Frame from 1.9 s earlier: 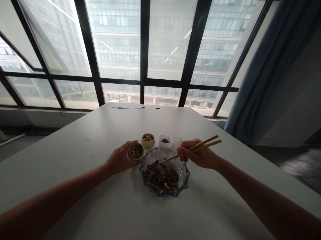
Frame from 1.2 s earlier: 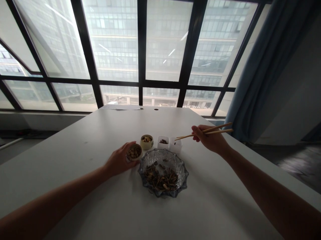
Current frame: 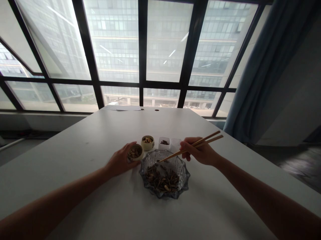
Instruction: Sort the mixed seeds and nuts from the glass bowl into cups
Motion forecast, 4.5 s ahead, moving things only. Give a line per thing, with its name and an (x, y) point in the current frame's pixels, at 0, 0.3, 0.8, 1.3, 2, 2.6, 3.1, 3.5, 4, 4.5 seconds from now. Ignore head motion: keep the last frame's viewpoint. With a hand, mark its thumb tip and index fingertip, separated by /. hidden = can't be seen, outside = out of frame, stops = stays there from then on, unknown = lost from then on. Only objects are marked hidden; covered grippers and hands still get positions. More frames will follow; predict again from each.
pair of wooden chopsticks: (192, 147) (195, 142) (195, 144) (198, 140) (207, 134) (188, 152) (186, 155) (189, 151) (186, 153) (187, 154)
right hand: (179, 143)/(181, 153) (186, 134)/(185, 144) (181, 140)/(184, 149) (186, 134)/(188, 143) (193, 127)/(195, 137) (174, 149)/(178, 159) (173, 153)/(179, 164) (176, 148)/(180, 159) (173, 150)/(176, 160) (174, 151)/(179, 163)

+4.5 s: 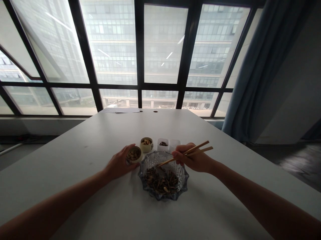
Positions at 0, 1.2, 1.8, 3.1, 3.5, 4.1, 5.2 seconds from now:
pair of wooden chopsticks: (185, 155) (207, 135) (206, 134) (187, 156) (189, 157) (186, 153) (182, 161)
right hand: (172, 153)/(177, 164) (192, 126)/(192, 137) (192, 126)/(194, 137) (171, 156)/(178, 168) (174, 151)/(181, 166) (170, 151)/(175, 160) (166, 160)/(173, 170)

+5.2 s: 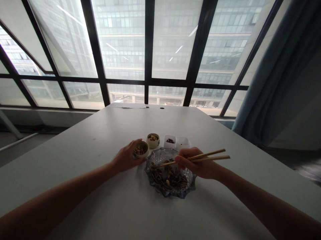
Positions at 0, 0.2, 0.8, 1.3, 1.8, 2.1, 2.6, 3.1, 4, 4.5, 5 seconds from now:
pair of wooden chopsticks: (192, 159) (194, 156) (192, 160) (193, 160) (202, 154) (196, 157) (197, 154) (196, 160) (193, 148) (208, 140) (204, 142)
right hand: (175, 157)/(181, 168) (176, 153)/(181, 164) (173, 158)/(178, 168) (174, 157)/(178, 168) (183, 151)/(188, 164) (177, 155)/(182, 164) (179, 150)/(182, 162) (175, 157)/(184, 169) (182, 141)/(182, 152) (193, 132)/(191, 141) (189, 135)/(188, 142)

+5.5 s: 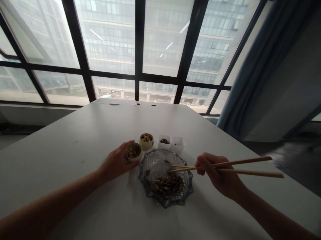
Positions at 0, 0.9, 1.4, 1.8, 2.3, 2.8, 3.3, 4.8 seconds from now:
pair of wooden chopsticks: (223, 169) (218, 176) (218, 176) (215, 175) (217, 189) (216, 183) (217, 178) (209, 169)
right hand: (198, 156)/(199, 172) (196, 163)/(196, 178) (197, 163)/(196, 178) (199, 162)/(194, 175) (194, 176)/(198, 191) (203, 169)/(196, 184) (199, 165)/(193, 177) (194, 160)/(196, 175)

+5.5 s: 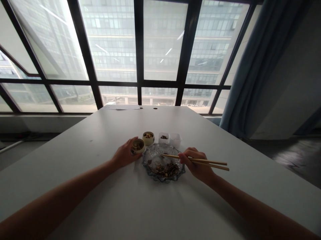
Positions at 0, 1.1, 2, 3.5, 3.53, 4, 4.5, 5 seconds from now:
pair of wooden chopsticks: (196, 161) (197, 159) (201, 152) (186, 139) (187, 138) (187, 141) (182, 148) (185, 141)
left hand: (140, 153)/(138, 138) (140, 153)/(138, 138) (140, 153)/(138, 138) (141, 153)/(139, 138) (141, 153)/(139, 137) (141, 150)/(143, 143) (143, 156)/(146, 147) (143, 161)/(147, 147)
right hand: (179, 154)/(182, 164) (181, 151)/(185, 164) (193, 141)/(190, 151) (172, 137)/(179, 148) (172, 137)/(180, 148) (171, 145)/(179, 152) (167, 153)/(174, 161) (172, 139)/(180, 152)

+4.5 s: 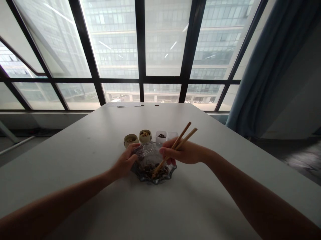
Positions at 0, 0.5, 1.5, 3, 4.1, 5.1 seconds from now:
pair of wooden chopsticks: (175, 149) (178, 142) (170, 149) (197, 123) (168, 149) (167, 149)
right hand: (157, 154)/(166, 163) (162, 139)/(172, 153) (152, 147)/(159, 158) (180, 119)/(187, 129) (149, 151)/(158, 157) (148, 149)/(157, 157)

